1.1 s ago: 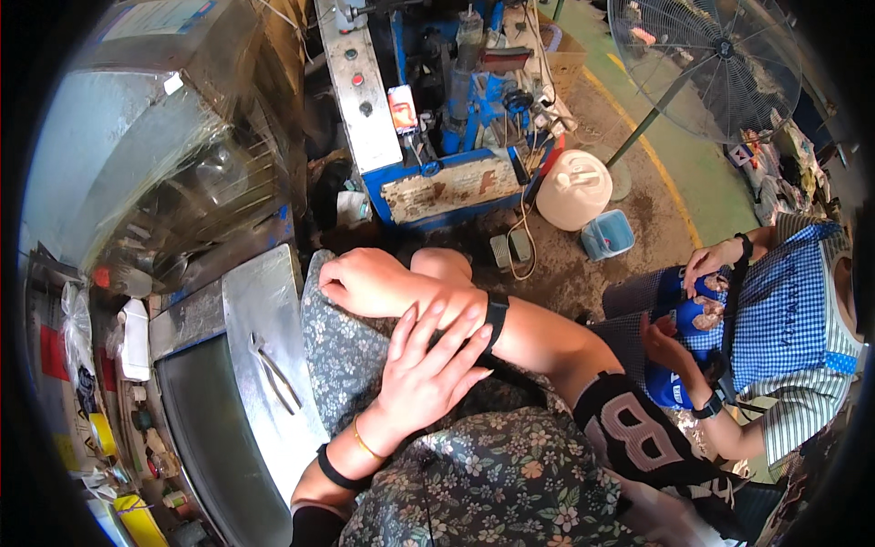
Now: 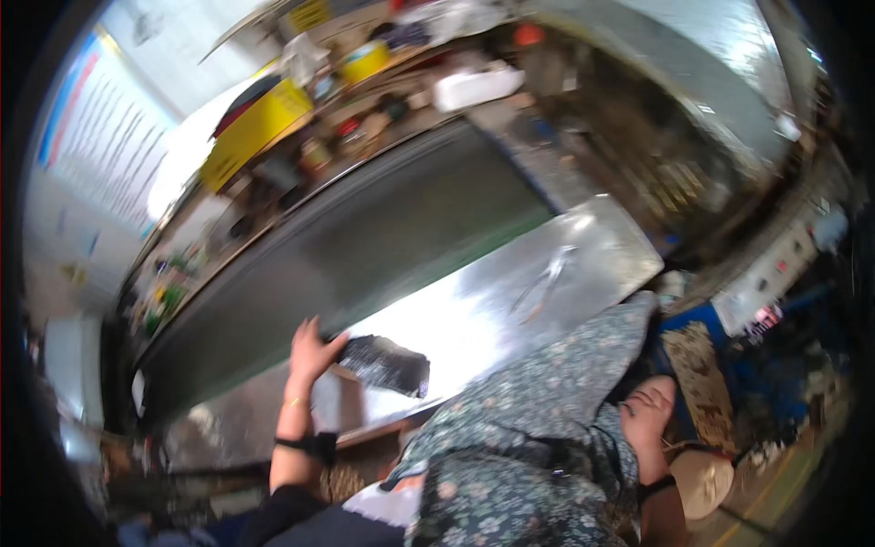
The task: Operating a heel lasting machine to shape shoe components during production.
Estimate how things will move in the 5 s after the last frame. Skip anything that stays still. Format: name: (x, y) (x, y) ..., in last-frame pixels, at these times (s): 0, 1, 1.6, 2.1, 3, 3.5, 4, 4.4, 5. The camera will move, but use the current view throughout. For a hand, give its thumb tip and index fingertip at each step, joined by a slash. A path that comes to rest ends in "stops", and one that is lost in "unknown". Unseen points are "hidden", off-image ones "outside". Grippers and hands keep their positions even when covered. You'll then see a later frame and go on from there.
black shoe on last with white insole: (383, 365) (599, 437) (593, 401) (586, 395) (584, 372) (581, 380) (558, 375) (565, 465) (546, 351)
left hand: (343, 339)/(315, 319) (607, 365)/(616, 351) (607, 372)/(620, 340) (604, 364)/(609, 339) (570, 358)/(567, 334) (626, 301)/(597, 314) (564, 291)/(574, 305) (566, 487)/(601, 402) (538, 281)/(555, 292)
right hand: (624, 410)/(627, 407) (603, 404)/(631, 369) (587, 411)/(600, 397) (589, 389)/(610, 383) (591, 373)/(616, 354) (628, 302)/(628, 317) (539, 409)/(593, 356) (526, 530)/(585, 420) (523, 407)/(576, 347)

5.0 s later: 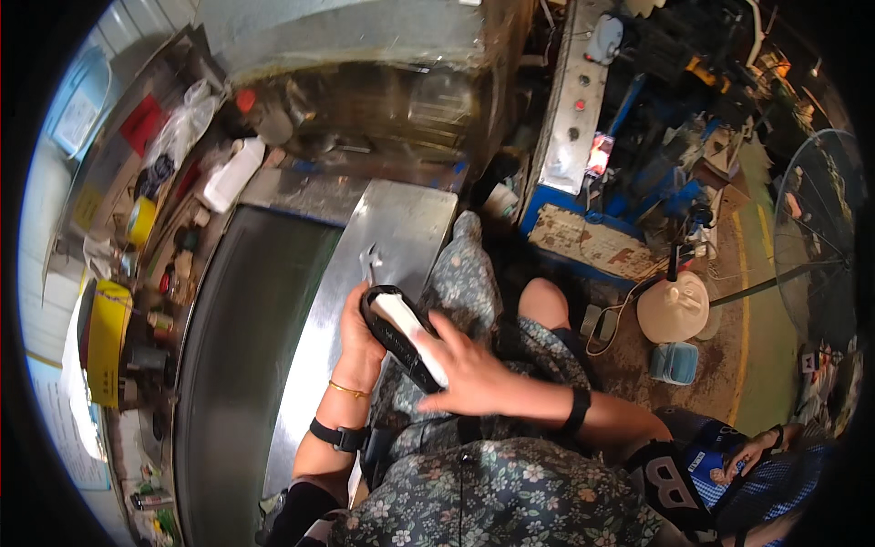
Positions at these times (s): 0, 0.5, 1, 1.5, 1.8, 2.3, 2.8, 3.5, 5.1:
black shoe on last with white insole: (406, 338) (678, 157) (726, 118) (716, 115) (720, 116) (711, 91) (718, 82) (707, 92) (707, 92)
left hand: (365, 288)/(387, 285) (466, 371)/(472, 349) (468, 360)/(466, 344) (472, 356)/(470, 343) (466, 356)/(464, 343) (466, 355)/(465, 342) (464, 355)/(464, 343) (244, 393)/(225, 378) (393, 286)/(415, 293)
right hand: (426, 392)/(425, 316) (679, 229)/(694, 182) (720, 147)/(729, 120) (704, 149)/(713, 123) (699, 140)/(712, 121) (694, 110)/(704, 95) (704, 101)/(709, 84) (594, 226)/(592, 219) (431, 271)/(439, 274)

